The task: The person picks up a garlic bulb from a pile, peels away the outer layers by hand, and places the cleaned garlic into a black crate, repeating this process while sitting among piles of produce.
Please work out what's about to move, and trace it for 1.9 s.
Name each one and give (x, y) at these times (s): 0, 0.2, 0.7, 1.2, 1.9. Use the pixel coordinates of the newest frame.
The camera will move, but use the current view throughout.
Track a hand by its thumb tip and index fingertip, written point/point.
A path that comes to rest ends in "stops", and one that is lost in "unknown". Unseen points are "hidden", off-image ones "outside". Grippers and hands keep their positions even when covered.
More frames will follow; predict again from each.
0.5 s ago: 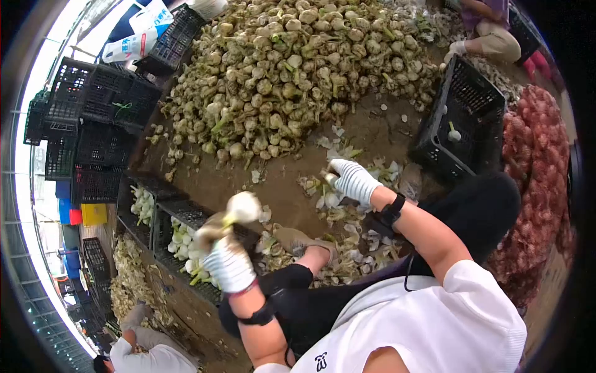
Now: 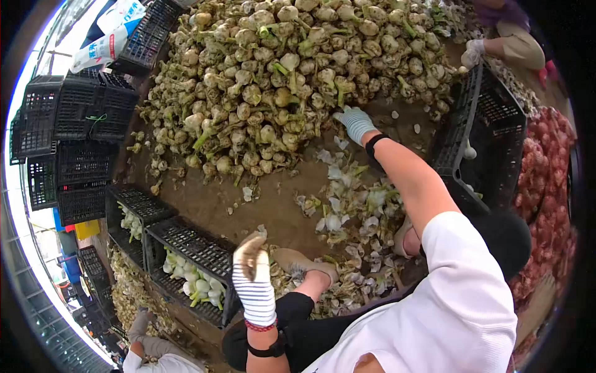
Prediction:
garlic bulb with brownish skin and stalk: hidden (340, 145) (319, 258) (331, 274) (339, 257)
left hand: (260, 253)/(257, 240) (282, 244)/(275, 227) (339, 267)/(293, 250) (352, 278)/(308, 278) (344, 247)/(331, 232)
right hand: (337, 114)/(346, 109) (344, 144)/(338, 127) (359, 258)/(338, 226) (355, 265)/(342, 241) (382, 261)/(370, 252)

